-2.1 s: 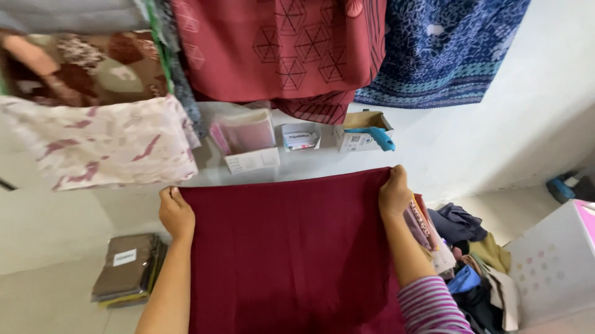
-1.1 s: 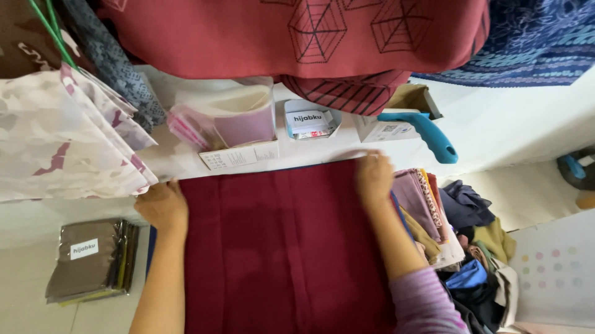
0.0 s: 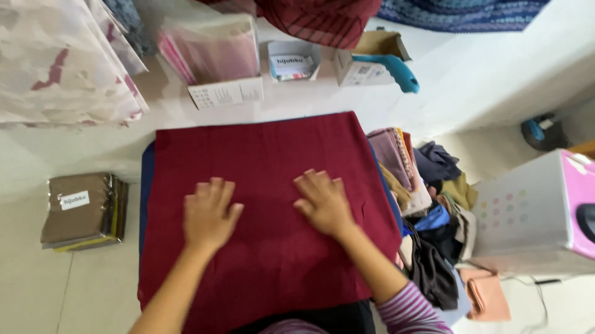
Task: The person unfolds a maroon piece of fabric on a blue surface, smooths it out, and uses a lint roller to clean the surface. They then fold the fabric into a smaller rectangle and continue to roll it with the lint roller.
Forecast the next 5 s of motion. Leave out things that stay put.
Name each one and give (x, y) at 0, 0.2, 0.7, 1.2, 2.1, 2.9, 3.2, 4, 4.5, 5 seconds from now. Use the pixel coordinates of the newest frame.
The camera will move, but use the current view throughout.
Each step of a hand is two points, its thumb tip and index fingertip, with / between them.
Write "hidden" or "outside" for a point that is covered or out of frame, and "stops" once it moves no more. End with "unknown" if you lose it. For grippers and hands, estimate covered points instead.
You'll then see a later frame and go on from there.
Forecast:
maroon fabric: (266, 218) (266, 222) (275, 221) (275, 221) (275, 221) (282, 211) (281, 209) (276, 212) stops
blue lint roller: (390, 67) (390, 67) (390, 67) (417, 70) (188, 181) (235, 215) (232, 214) (177, 151) (259, 221) (224, 150)
left hand: (239, 206)/(229, 183) (198, 215)/(183, 194) (190, 219)/(171, 198) (188, 220)/(168, 199) (172, 221)/(160, 204) (182, 208)/(186, 203) (173, 209)/(170, 195) (182, 212)/(172, 198) (192, 190)/(180, 175) (184, 168)/(179, 154)
right hand: (297, 205)/(299, 179) (348, 188)/(354, 169) (417, 68)/(432, 55) (416, 127)/(427, 108) (205, 201)/(197, 183) (255, 241)/(248, 217) (253, 241)/(246, 217) (194, 170)/(188, 153) (274, 244)/(267, 224) (236, 170)/(234, 152)

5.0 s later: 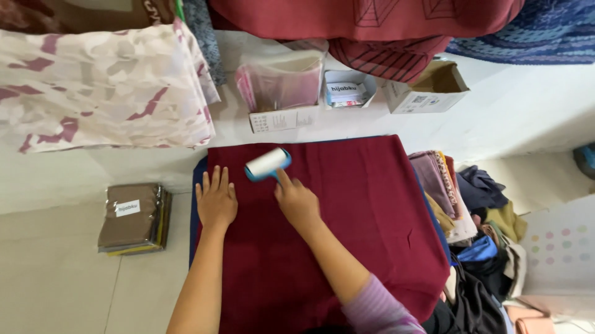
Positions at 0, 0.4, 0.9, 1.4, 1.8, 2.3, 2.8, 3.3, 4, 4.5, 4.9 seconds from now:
blue lint roller: (270, 168) (336, 245) (303, 160) (343, 224) (321, 157) (339, 199) (348, 207) (364, 158) (396, 214) (390, 173) (417, 225)
right hand: (280, 188)/(279, 171) (348, 276)/(349, 250) (309, 182)/(312, 165) (351, 252)/(355, 229) (329, 177)/(332, 161) (347, 224)/(351, 203) (356, 233)/(361, 211) (370, 180)/(376, 164) (402, 243)/(409, 221) (399, 198)/(402, 179) (423, 254)/(430, 232)

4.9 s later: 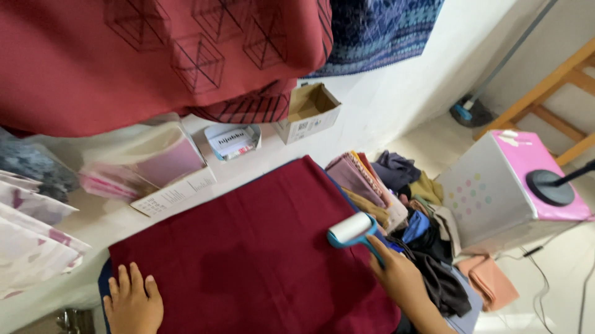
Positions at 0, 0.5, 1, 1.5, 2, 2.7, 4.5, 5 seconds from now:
maroon fabric: (258, 262) (258, 262) (258, 262) (258, 262) (258, 262) (256, 265) outside outside
blue lint roller: (355, 232) (314, 170) (369, 221) (311, 105) (325, 114) stops
right hand: (369, 259)/(367, 235) (325, 188)/(322, 174) (396, 243)/(391, 223) (331, 106)/(326, 92) (328, 171)/(336, 172) (307, 168)/(314, 158) (150, 251)/(122, 263) (127, 250)/(120, 259)

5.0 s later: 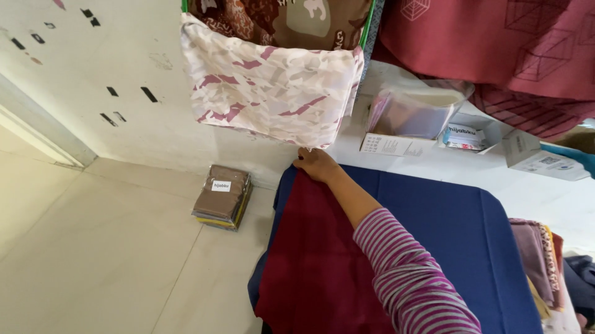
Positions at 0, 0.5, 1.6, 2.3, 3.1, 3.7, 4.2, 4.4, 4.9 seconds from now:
maroon fabric: (316, 264) (307, 285) hidden outside (382, 247) (381, 242) (376, 256) stops
right hand: (310, 164)/(302, 167) (396, 175)/(393, 169) unknown

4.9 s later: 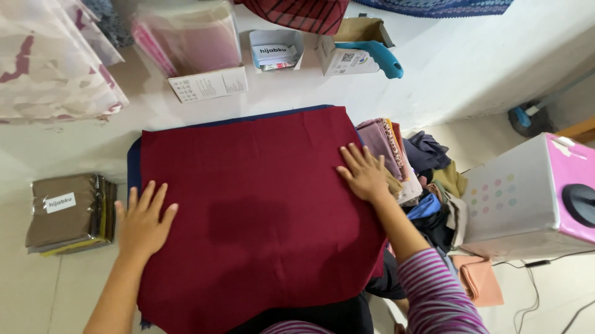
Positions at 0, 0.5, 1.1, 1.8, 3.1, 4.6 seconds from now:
maroon fabric: (260, 218) (267, 220) (267, 220) (270, 212) (268, 203) (268, 203)
blue lint roller: (376, 53) (370, 47) (253, 192) (183, 225) (258, 233) (224, 134)
left hand: (178, 205)/(167, 185) (165, 242)/(147, 222) (149, 244)/(132, 227) (137, 245)/(133, 237) (149, 239)/(128, 226) (162, 190)/(152, 177)
right hand: (336, 168)/(340, 149) (377, 50)/(392, 37) (299, 215)/(286, 186) (206, 240)/(199, 229) (276, 253)/(269, 232) (236, 153)/(233, 139)

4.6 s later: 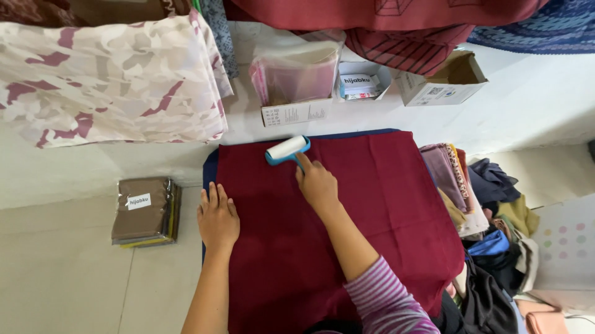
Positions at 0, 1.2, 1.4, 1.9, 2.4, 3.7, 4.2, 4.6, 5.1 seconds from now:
blue lint roller: (290, 153) (318, 158) (351, 207) (357, 183) (368, 195) (427, 259) (409, 150) (426, 185) (497, 170)
left hand: (229, 201)/(220, 187) (275, 189)/(264, 169) (276, 188)/(265, 170) (276, 189)/(267, 172) (275, 190)/(267, 169) (273, 191)/(265, 170) stops
right hand: (300, 172)/(298, 158) (327, 181)/(327, 164) (360, 233)/(360, 216) (363, 206)/(365, 193) (375, 222)/(380, 203) (436, 289)/(442, 267) (413, 168)/(417, 155) (431, 210)/(435, 193) (509, 205)/(518, 185)

